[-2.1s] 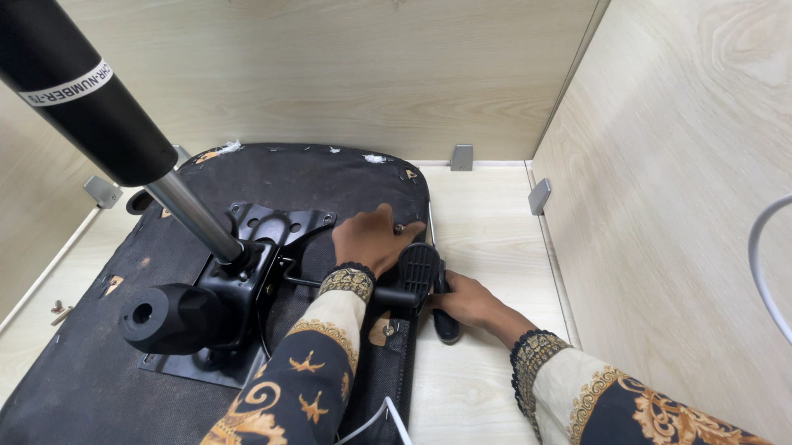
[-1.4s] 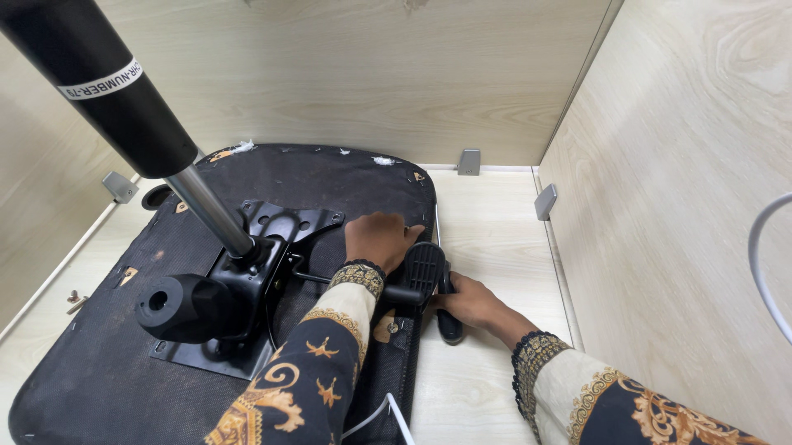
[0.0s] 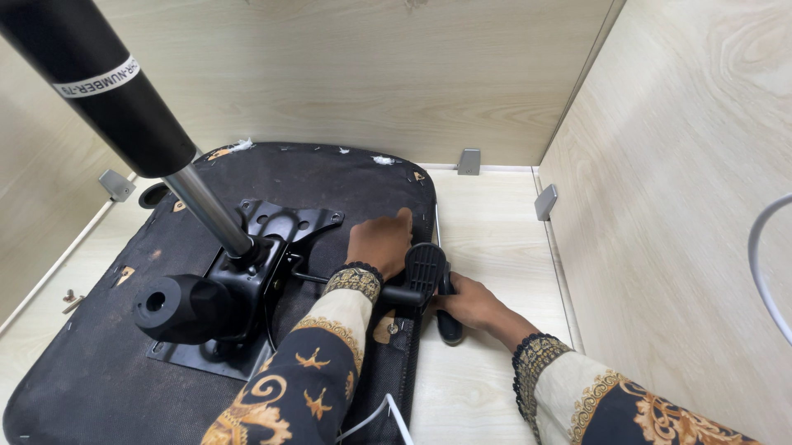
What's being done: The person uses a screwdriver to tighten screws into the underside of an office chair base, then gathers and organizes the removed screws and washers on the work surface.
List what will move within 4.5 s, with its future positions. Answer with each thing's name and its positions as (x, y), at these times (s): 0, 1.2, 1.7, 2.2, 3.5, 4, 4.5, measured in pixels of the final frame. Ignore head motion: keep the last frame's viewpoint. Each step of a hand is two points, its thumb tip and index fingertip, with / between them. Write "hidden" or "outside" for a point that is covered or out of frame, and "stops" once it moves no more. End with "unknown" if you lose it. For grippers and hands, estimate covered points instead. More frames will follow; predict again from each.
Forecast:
black-handled screwdriver: (443, 281) (443, 283) (446, 283) (432, 234) (410, 263) (401, 267) (399, 284)
metal screw with washer: hidden (406, 228) (371, 233) (333, 238) hidden hidden hidden
metal screw with washer: (394, 329) (394, 329) (394, 329) (394, 329) (397, 338) (391, 342) (396, 349)
left hand: (413, 234)/(399, 230) (413, 223)/(396, 239) (392, 203)/(390, 228) (333, 219)/(344, 214) (387, 331)/(385, 317) (391, 339)/(388, 322) (393, 344)/(393, 327)
right hand: (428, 301)/(439, 292) (430, 301)/(440, 293) (435, 300)/(440, 294) (441, 254)/(443, 241) (391, 210)/(425, 195) (375, 220)/(415, 212) (359, 219)/(422, 216)

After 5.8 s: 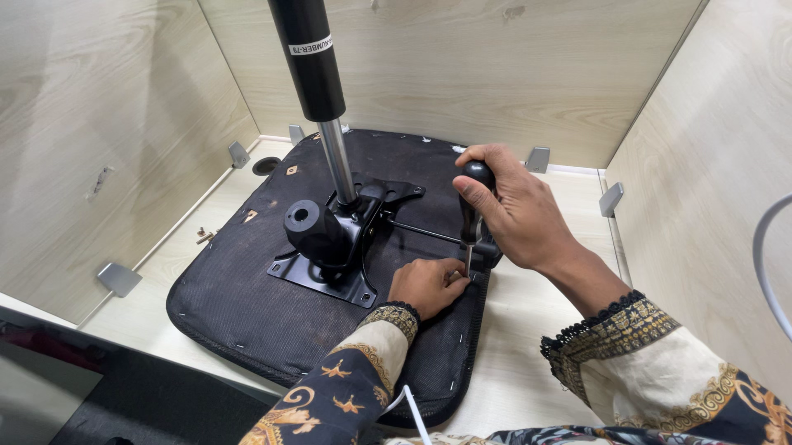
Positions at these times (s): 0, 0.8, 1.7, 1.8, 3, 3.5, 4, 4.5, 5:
right hand: (462, 183)/(466, 170) (480, 160)/(459, 167) (475, 160)/(454, 150) (458, 176)/(454, 168) (468, 170)/(458, 149) (475, 165)/(456, 152) (479, 155)/(462, 147) (466, 160)/(452, 153) (466, 155)/(454, 154)

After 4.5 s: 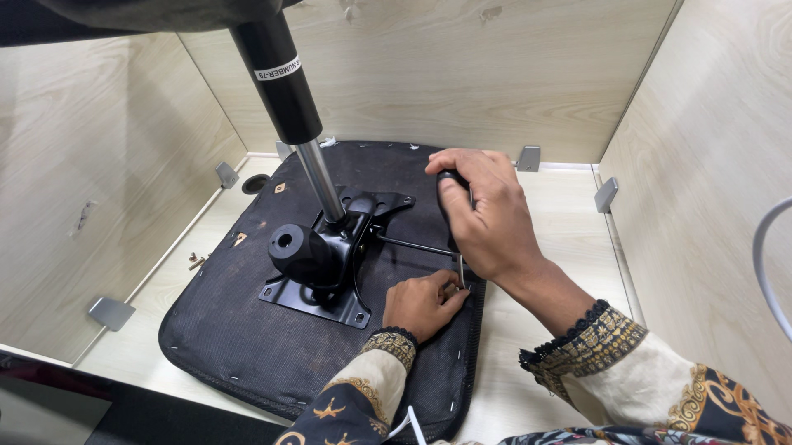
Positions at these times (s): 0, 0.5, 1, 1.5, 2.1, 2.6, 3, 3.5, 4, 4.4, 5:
right hand: (446, 179)/(432, 172) (446, 174)/(434, 172) (448, 175)/(438, 166) (446, 189)/(446, 189) (430, 187)/(438, 169) (432, 182)/(441, 176) (445, 184)/(433, 174) (448, 179)/(437, 154) (451, 187)/(442, 173) (448, 177)/(440, 167) (436, 175)/(439, 171)

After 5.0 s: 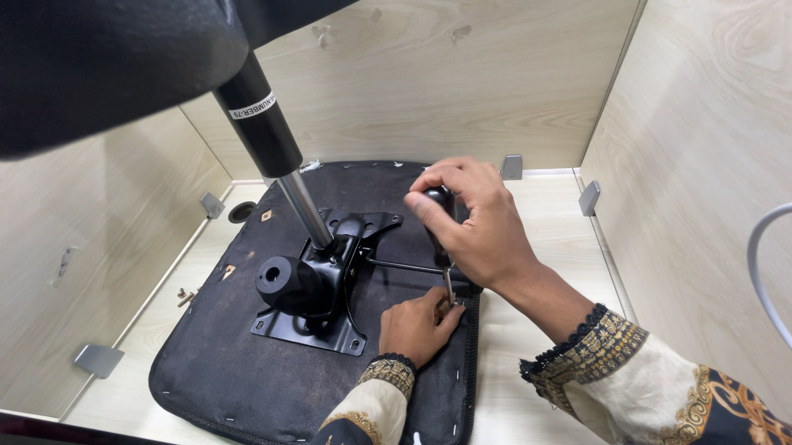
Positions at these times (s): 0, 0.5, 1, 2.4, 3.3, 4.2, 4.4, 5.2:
black-handled screwdriver: (442, 244) (444, 247) (444, 249) (438, 247) (441, 246) (446, 239) (449, 238) (452, 256)
right hand: (416, 201)/(419, 196) (416, 204)/(411, 196) (407, 207)/(410, 203) (432, 197)/(413, 190) (433, 201)/(415, 187) (447, 186)/(429, 179) (429, 197)/(431, 188) (453, 212)/(435, 206)

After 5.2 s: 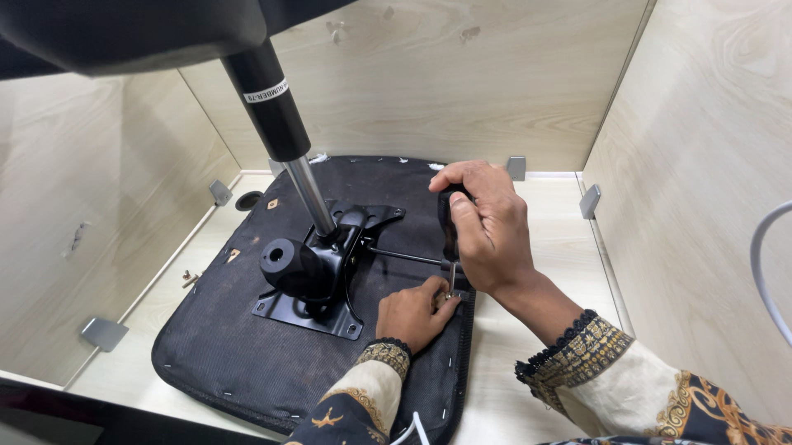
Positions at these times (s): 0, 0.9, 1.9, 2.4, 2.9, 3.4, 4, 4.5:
black-handled screwdriver: (452, 239) (452, 236) (443, 232) (443, 224) (444, 224) (445, 226) (464, 220) (459, 213)
right hand: (454, 196)/(438, 189) (450, 184)/(442, 165) (441, 176)/(423, 173) (438, 171)/(427, 166) (427, 171)/(435, 172) (434, 174)/(438, 146) (449, 217)/(449, 220) (439, 218)/(457, 204)

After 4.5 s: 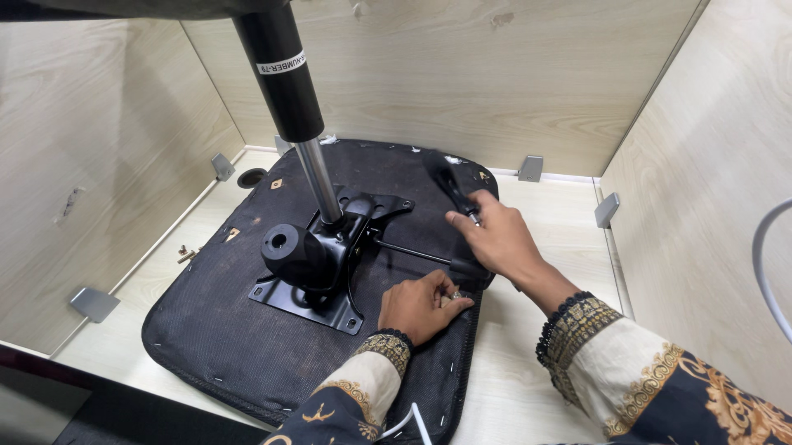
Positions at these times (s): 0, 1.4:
black-handled screwdriver: (471, 213) (454, 231)
right hand: (451, 216)/(469, 202) (442, 248)/(461, 225)

